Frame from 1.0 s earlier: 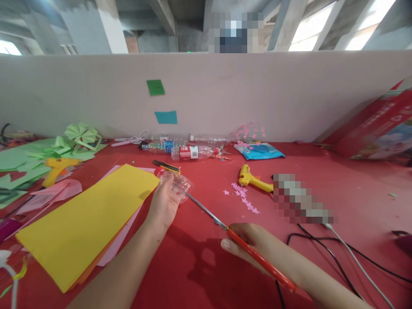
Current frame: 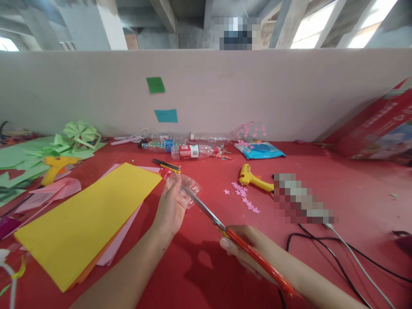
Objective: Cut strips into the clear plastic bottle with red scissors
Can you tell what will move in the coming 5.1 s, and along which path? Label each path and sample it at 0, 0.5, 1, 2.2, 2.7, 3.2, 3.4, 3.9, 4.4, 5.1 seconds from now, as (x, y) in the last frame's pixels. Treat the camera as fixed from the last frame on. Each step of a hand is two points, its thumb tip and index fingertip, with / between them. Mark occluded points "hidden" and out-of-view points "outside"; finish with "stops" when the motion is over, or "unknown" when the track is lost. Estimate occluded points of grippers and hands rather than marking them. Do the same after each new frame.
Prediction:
clear plastic bottle top with red cap: (183, 187) (183, 187) (183, 187) hidden (191, 190) stops
right hand: (214, 240)/(239, 255) (214, 239)/(236, 254) (214, 240)/(238, 253) (213, 238)/(237, 253) (212, 236)/(236, 252) (213, 233)/(234, 251) (213, 232)/(234, 251) (211, 234)/(235, 251) (216, 230)/(234, 251) (212, 231)/(232, 251)

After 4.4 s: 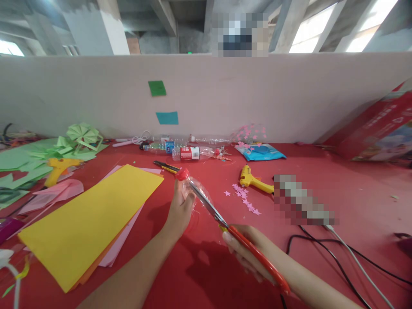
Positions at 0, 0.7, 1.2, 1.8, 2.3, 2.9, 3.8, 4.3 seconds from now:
clear plastic bottle top with red cap: (194, 192) (194, 193) (184, 186) (179, 186) (175, 184) (180, 189) stops
red-handled scissors: (234, 233) (232, 232) (235, 224) (231, 227) (234, 230) (231, 236) stops
left hand: (197, 186)/(195, 181) (196, 186)/(193, 180) (181, 180)/(179, 176) (177, 180)/(176, 176) (176, 177)/(171, 175) (181, 177)/(178, 179) stops
right hand: (217, 231)/(235, 252) (213, 232)/(233, 252) (217, 224)/(238, 233) (218, 228)/(239, 235) (219, 234)/(241, 242) (215, 241)/(238, 251) (214, 240)/(234, 255) (212, 236)/(234, 254)

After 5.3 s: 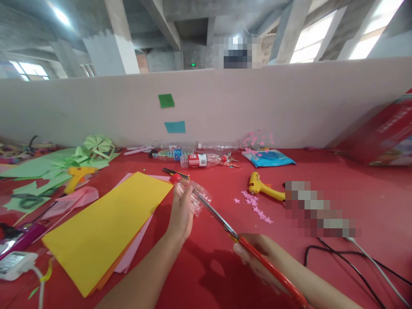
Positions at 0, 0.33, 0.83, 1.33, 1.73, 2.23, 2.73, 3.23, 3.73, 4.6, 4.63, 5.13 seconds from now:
clear plastic bottle top with red cap: (192, 194) (198, 195) (200, 196) (203, 198) (205, 199) (206, 200) (206, 201) (198, 197) (187, 191) (188, 196) (188, 196) (192, 197)
red-handled scissors: (244, 243) (245, 242) (245, 242) (245, 242) (246, 241) (247, 238) (245, 238) (244, 238) (243, 221) (244, 241) stops
right hand: (225, 246)/(249, 262) (225, 243)/(248, 262) (228, 241)/(246, 262) (226, 240)/(248, 260) (225, 242)/(249, 260) (229, 236)/(250, 259) (225, 239)/(250, 259) (230, 236)/(245, 260) (228, 224)/(251, 230) (230, 247)/(252, 260) (230, 248)/(252, 261) (227, 248)/(249, 263)

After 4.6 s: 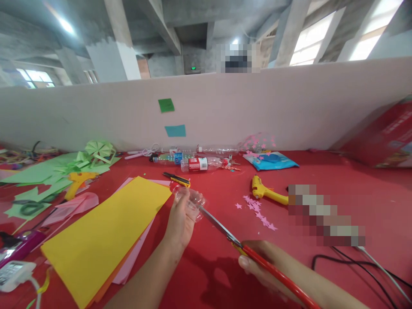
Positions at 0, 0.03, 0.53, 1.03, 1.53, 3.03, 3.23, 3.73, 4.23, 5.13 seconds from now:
clear plastic bottle top with red cap: (189, 202) (189, 202) (193, 203) (193, 203) (195, 202) (203, 204) (203, 205) (206, 207) (206, 207) (189, 200)
red-handled scissors: (247, 251) (247, 251) (247, 251) (246, 252) (245, 250) (246, 247) (246, 247) (247, 245) stops
left hand: (190, 190)/(188, 191) (191, 190)/(188, 191) (193, 191)/(189, 191) (194, 191)/(189, 191) (196, 191)/(190, 191) (206, 198)/(200, 193) (204, 198)/(200, 193) (212, 202)/(205, 195) (208, 199)/(202, 194) (190, 193)/(186, 190)
right hand: (233, 258)/(256, 271) (233, 259)/(256, 272) (229, 258)/(253, 274) (226, 255)/(252, 272) (229, 251)/(250, 275) (226, 245)/(249, 268) (225, 249)/(249, 269) (228, 243)/(250, 268) (229, 244)/(246, 270) (231, 247)/(257, 256)

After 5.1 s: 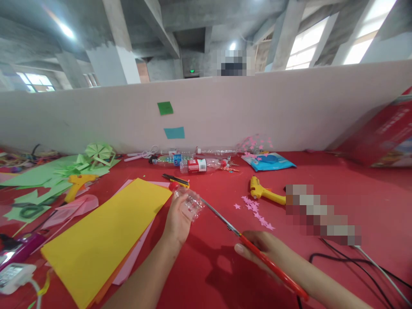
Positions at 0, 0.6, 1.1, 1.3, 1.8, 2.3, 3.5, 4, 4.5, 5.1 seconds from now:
clear plastic bottle top with red cap: (188, 201) (189, 203) (189, 204) (189, 203) (192, 203) (195, 203) (199, 205) (202, 207) (201, 207) (192, 204)
red-handled scissors: (245, 241) (242, 249) (242, 250) (242, 250) (241, 250) (241, 249) stops
left hand: (188, 194)/(185, 191) (190, 191)/(188, 194) (190, 190)/(187, 193) (189, 190)/(187, 193) (194, 192)/(188, 191) (195, 193)/(191, 192) (202, 198)/(196, 192) (203, 201)/(201, 195) (205, 201)/(199, 194) (190, 193)/(190, 192)
right hand: (229, 246)/(254, 255) (227, 252)/(250, 272) (226, 253)/(247, 274) (224, 256)/(248, 273) (223, 251)/(246, 275) (224, 250)/(243, 272) (222, 247)/(246, 268) (228, 246)/(249, 271) (228, 247)/(250, 272) (229, 247)/(255, 257)

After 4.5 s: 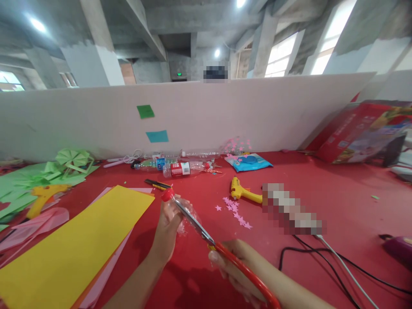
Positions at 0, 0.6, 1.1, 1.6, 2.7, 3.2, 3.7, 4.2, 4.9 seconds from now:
clear plastic bottle top with red cap: (180, 213) (172, 210) (165, 207) (164, 208) (170, 212) (169, 211) (173, 211) stops
left hand: (183, 207)/(179, 199) (169, 200)/(170, 198) (162, 201)/(163, 197) (166, 198)/(164, 199) (172, 199)/(170, 201) (171, 199)/(168, 200) (175, 200)/(171, 199) (177, 202)/(172, 199) (180, 204)/(174, 199)
right hand: (205, 252)/(225, 275) (207, 251)/(232, 258) (209, 252)/(232, 258) (208, 257)/(233, 268) (202, 257)/(221, 276) (202, 259)/(224, 278) (201, 256)/(223, 278) (202, 255)/(221, 275) (203, 249)/(220, 274)

